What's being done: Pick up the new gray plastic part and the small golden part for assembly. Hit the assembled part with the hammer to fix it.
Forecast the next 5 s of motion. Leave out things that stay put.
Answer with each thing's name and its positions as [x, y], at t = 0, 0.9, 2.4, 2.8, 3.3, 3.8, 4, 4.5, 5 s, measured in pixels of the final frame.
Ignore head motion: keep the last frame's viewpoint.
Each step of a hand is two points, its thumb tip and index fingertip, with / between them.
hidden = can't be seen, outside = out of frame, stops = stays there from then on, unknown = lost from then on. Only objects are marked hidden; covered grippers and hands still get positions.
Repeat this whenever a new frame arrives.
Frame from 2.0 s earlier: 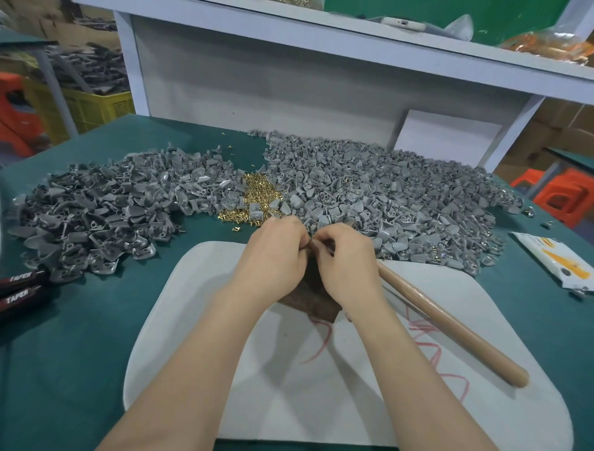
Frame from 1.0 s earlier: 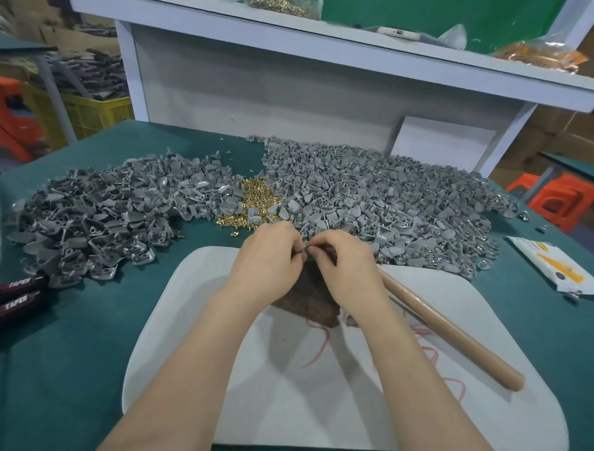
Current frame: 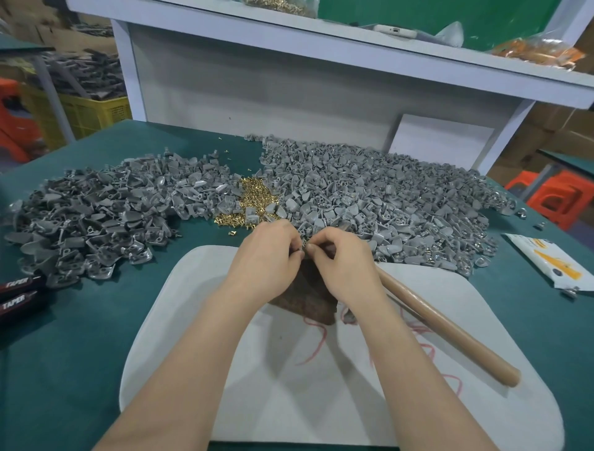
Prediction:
wooden-handled hammer: [420, 309] [420, 307] [384, 295] [380, 293] [379, 293] [380, 293] [380, 293] [388, 288] [387, 289]
left hand: [300, 247]/[297, 250] [298, 245]/[295, 251] [307, 250]/[304, 254] stops
right hand: [309, 245]/[306, 248] [353, 265]/[361, 269] [315, 245]/[314, 244] [314, 243]/[311, 243] [313, 250]/[313, 250] [315, 248]/[309, 246] [314, 247]/[310, 247] [325, 241]/[311, 234] [318, 246]/[308, 242]

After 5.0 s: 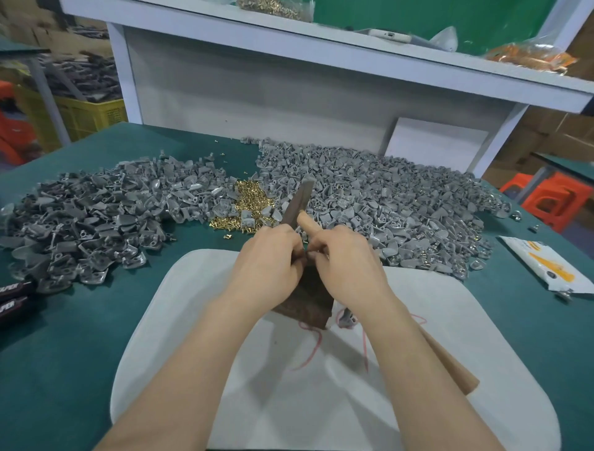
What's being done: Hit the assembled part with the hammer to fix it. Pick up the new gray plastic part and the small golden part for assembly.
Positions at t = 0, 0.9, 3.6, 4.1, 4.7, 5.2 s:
wooden-handled hammer: [382, 293] [418, 292] [416, 314] stops
gray plastic pull tab: [305, 258] [299, 254] [161, 242] stops
gray plastic pull tab: hidden hidden hidden [209, 191] [212, 187] [298, 233]
left hand: [304, 253]/[300, 258] [293, 248]/[290, 257] [200, 189]/[196, 168] [217, 198]/[208, 192] [211, 191]/[208, 184] [298, 234]/[306, 219]
right hand: [313, 249]/[303, 246] [350, 240]/[331, 209] [210, 195]/[210, 194] [254, 206]/[243, 199] [220, 212]/[216, 215] [327, 215]/[323, 216]

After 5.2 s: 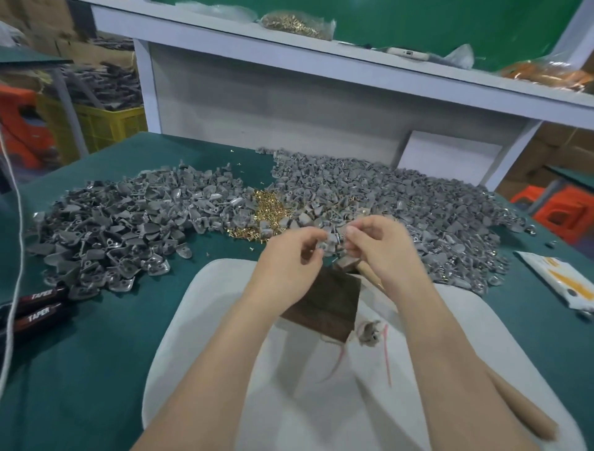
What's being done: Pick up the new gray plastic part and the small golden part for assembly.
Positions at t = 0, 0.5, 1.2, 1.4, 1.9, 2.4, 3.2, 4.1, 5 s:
gray plastic pull tab: [321, 246] [319, 272] [321, 273] [320, 265] [323, 249] [313, 269] stops
small gray slider part: [344, 236] [335, 251] [335, 248] [337, 247] [329, 242] [317, 263] hidden hidden hidden
left hand: [321, 247]/[329, 233] [335, 270]/[311, 268] [319, 258]/[310, 268] [324, 251]/[312, 261] [322, 244]/[326, 245] [319, 269]/[312, 268] [317, 265]/[311, 269] stops
right hand: [349, 229]/[346, 230] [331, 248]/[335, 250] [342, 251]/[335, 242] [336, 250]/[334, 238] [326, 245]/[326, 240] [320, 261]/[317, 263] [320, 258]/[317, 261] [328, 252]/[315, 246] [318, 259]/[314, 260]

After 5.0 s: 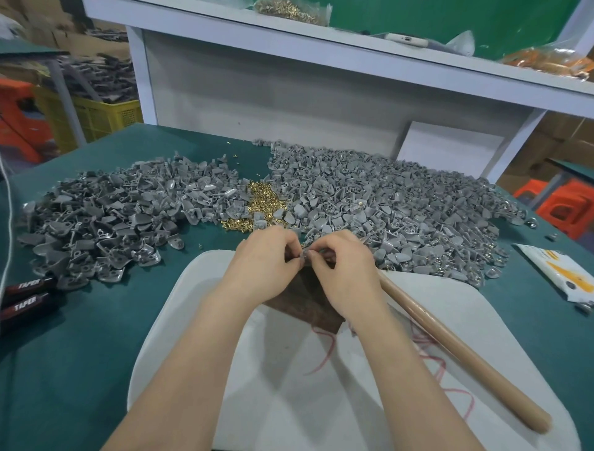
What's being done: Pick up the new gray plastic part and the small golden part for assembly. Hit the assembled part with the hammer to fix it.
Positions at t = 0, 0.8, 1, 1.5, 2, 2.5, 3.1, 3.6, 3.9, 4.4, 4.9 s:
wooden-handled hammer: [433, 326] [433, 326] [433, 326] [433, 326] [433, 326] [433, 326] [433, 326] [433, 326] [434, 324] [437, 296] [426, 317]
right hand: [310, 250]/[306, 250] [310, 250]/[307, 252] [311, 251]/[307, 254] [312, 251]/[306, 254] [312, 253]/[306, 255] [312, 253]/[308, 255] [314, 253]/[309, 256] [320, 243]/[313, 245] [363, 272]/[375, 288] [372, 226]/[366, 215] [343, 243]/[337, 244]

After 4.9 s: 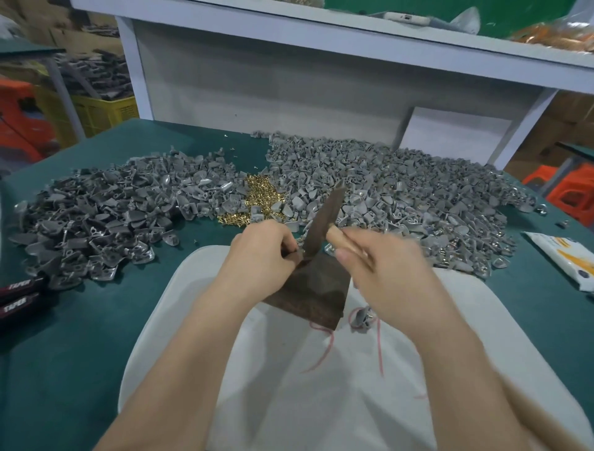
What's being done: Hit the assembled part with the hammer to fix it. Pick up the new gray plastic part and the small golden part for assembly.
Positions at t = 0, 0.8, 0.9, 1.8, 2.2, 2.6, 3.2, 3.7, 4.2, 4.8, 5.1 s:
wooden-handled hammer: [427, 312] [427, 310] [436, 303] [434, 297] stops
gray plastic pull tab: [303, 254] [303, 251] [305, 249] [292, 212] hidden hidden hidden hidden hidden hidden hidden
gray plastic pull tab: hidden hidden hidden hidden hidden hidden [237, 194] [223, 182] [296, 215] [308, 257] [312, 235]
small gray slider part: hidden hidden hidden hidden hidden hidden hidden hidden [332, 200] [323, 229] [325, 222]
left hand: [300, 250]/[298, 256] [300, 250]/[298, 257] [300, 248]/[298, 255] [292, 217]/[292, 199] [214, 192]/[214, 172] [195, 199]/[186, 183] [234, 190]/[246, 192] [221, 185]/[218, 179] [301, 218]/[299, 204] [301, 230]/[314, 230] [315, 227]/[321, 233]
right hand: [340, 235]/[334, 236] [334, 239]/[334, 247] [357, 223]/[356, 233] [339, 183]/[339, 170] [220, 212]/[216, 207] [218, 216]/[222, 220] [251, 197]/[247, 177] [221, 213]/[222, 217] [337, 200]/[327, 194] [328, 234]/[319, 222] [324, 230]/[321, 214]

